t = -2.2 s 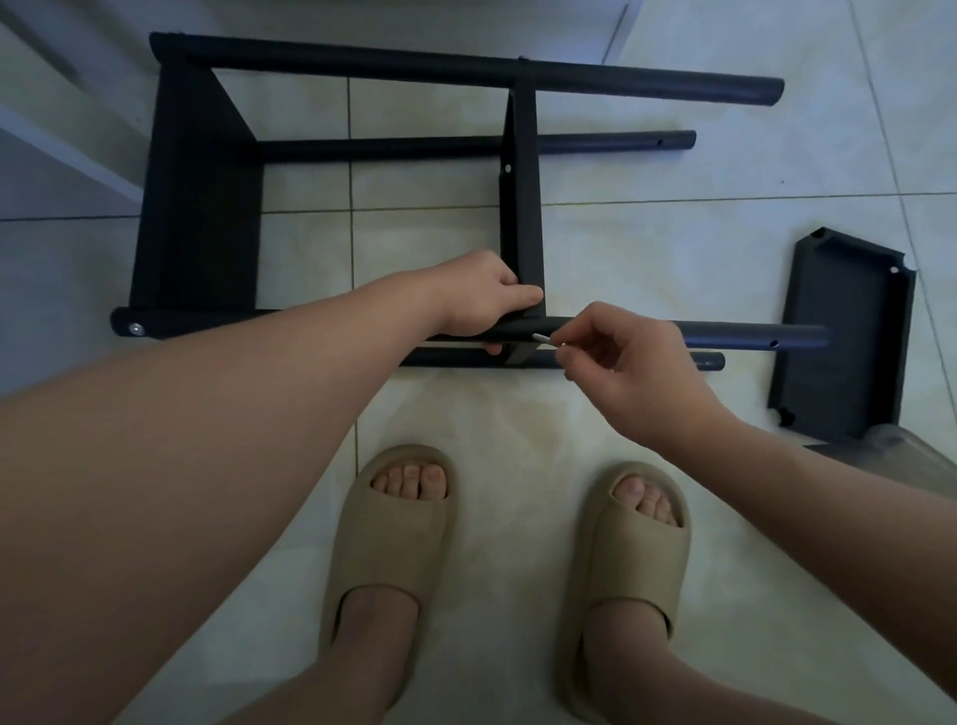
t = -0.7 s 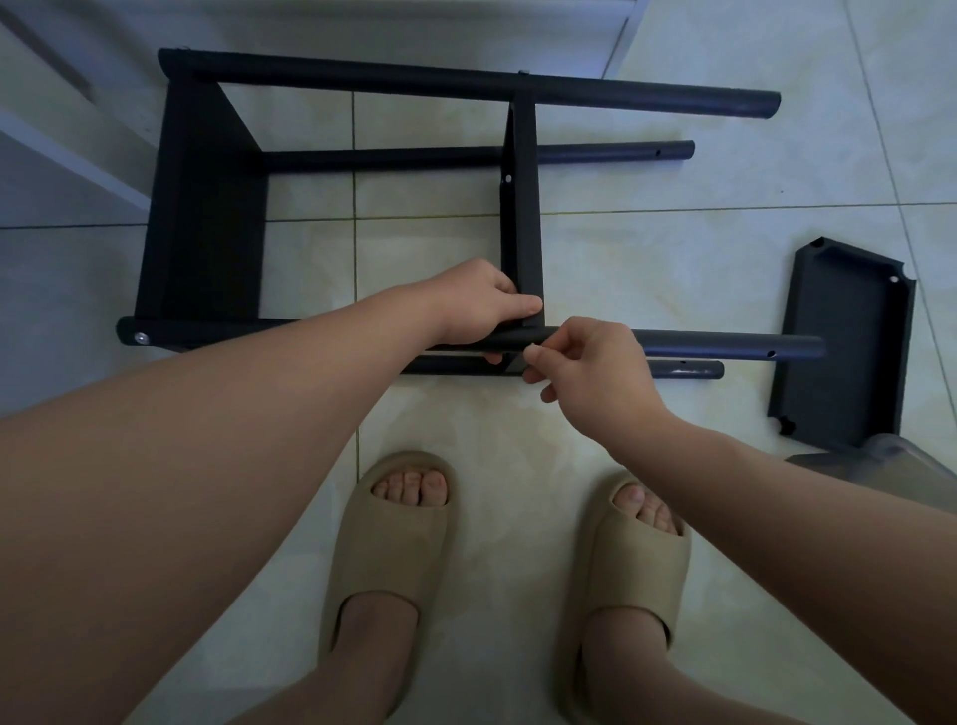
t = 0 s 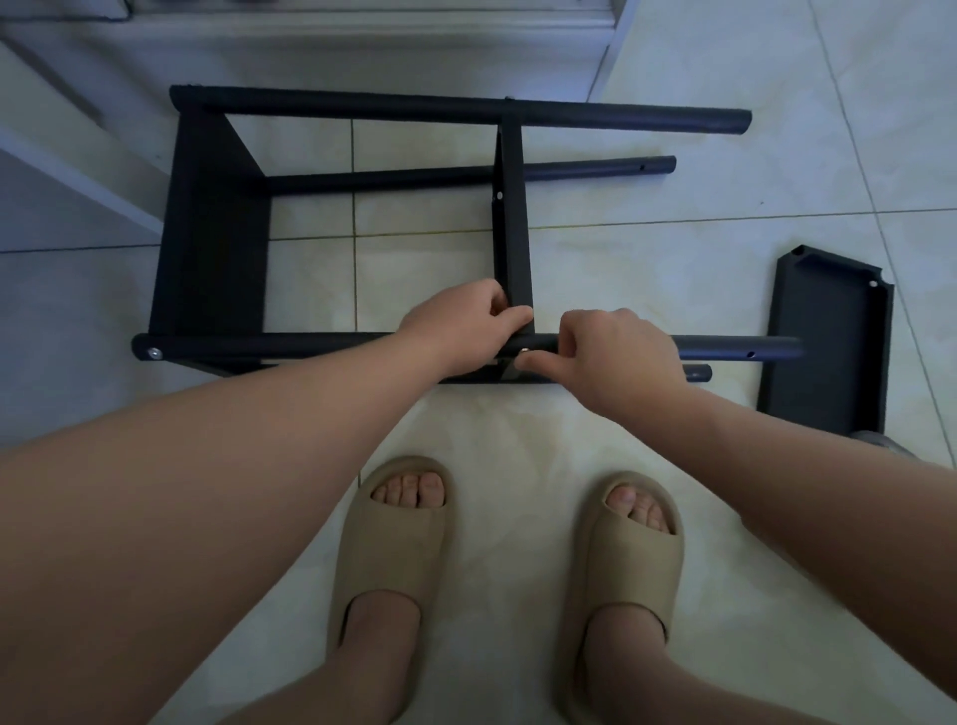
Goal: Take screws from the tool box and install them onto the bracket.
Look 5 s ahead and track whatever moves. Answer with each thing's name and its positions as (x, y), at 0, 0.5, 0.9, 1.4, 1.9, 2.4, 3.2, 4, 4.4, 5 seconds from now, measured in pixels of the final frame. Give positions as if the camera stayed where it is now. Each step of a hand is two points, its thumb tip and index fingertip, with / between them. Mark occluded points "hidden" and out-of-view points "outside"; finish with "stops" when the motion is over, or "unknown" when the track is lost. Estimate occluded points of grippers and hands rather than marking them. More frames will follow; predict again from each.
black metal rack frame: (513, 239) (503, 240) (503, 240) (503, 240) (503, 240) (503, 240) (503, 240) (513, 239) (536, 300) (539, 313)
translucent plastic tool box: (879, 445) (879, 445) (879, 445) outside outside outside (855, 456) stops
small metal nut: hidden hidden hidden hidden hidden hidden (691, 269) hidden hidden (510, 406)
left hand: (529, 306)/(503, 324) (726, 396)/(738, 314) (879, 557)/(905, 477) (820, 526)/(803, 485) (818, 523)/(809, 510) (830, 523)/(798, 498) (632, 201)/(676, 302) (474, 315)/(507, 317) (502, 403)/(530, 402) (496, 409)/(519, 416)
right hand: (517, 350)/(578, 361) (820, 467)/(826, 382) outside (881, 571)/(842, 532) (867, 566)/(846, 554) (878, 564)/(873, 555) (705, 276)/(697, 272) (521, 352)/(547, 352) (530, 434)/(571, 427) (531, 446)/(542, 325)

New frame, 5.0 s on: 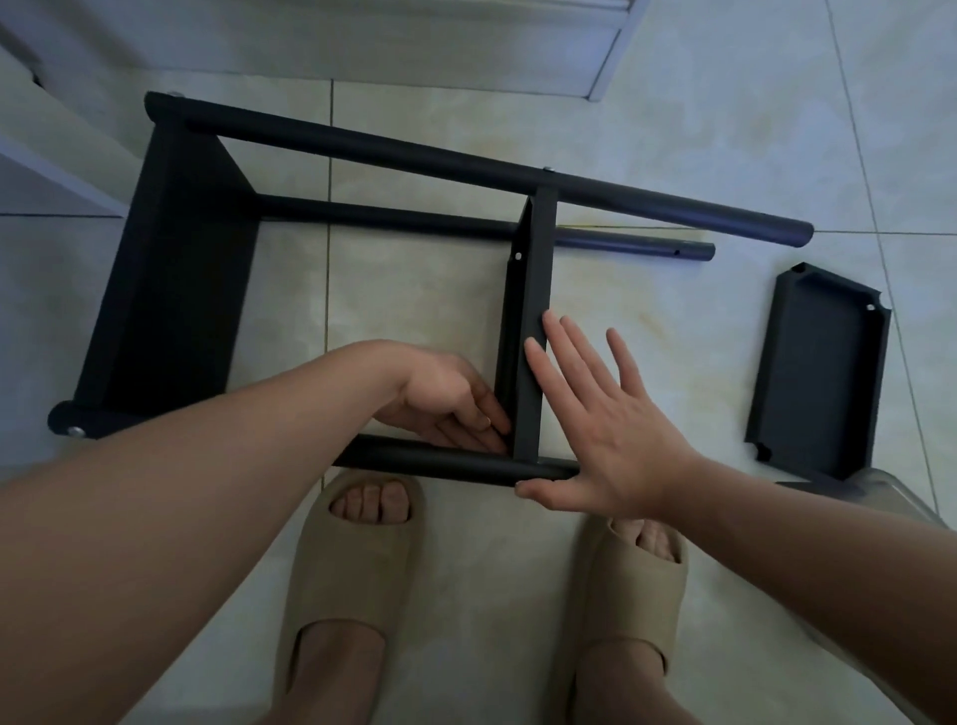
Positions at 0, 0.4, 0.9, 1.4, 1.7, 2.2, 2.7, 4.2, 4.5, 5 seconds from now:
small metal nut: (492, 426) (497, 407) (500, 408) hidden hidden hidden hidden hidden hidden hidden
left hand: (477, 429)/(502, 438) (496, 404)/(500, 411) (492, 415)/(511, 410) (492, 425)/(511, 425) (508, 440)/(519, 439) (507, 447)/(521, 453) (509, 447)/(520, 446) (509, 446)/(517, 453) stops

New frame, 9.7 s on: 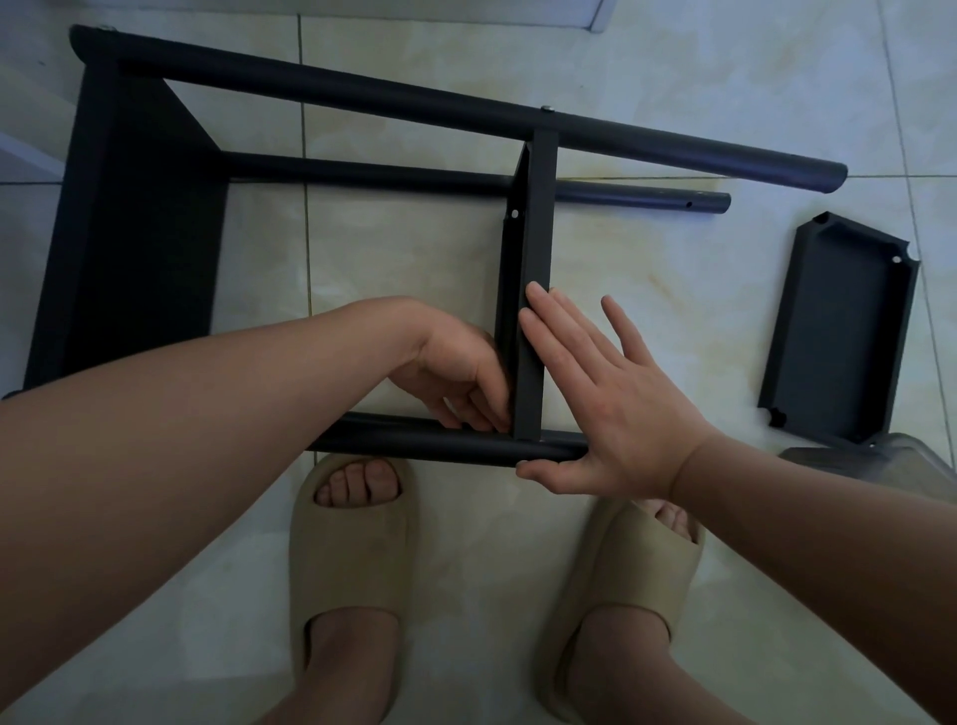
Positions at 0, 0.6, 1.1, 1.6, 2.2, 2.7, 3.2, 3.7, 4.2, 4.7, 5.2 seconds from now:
left hand: (504, 424)/(519, 438) (510, 422)/(518, 432) (507, 421)/(520, 433) (509, 425)/(518, 432) (511, 423)/(521, 426) (510, 426)/(522, 438) (507, 423)/(524, 431) (507, 421)/(519, 427) (504, 425)/(523, 428) (499, 424)/(528, 419) (512, 422)/(521, 424)

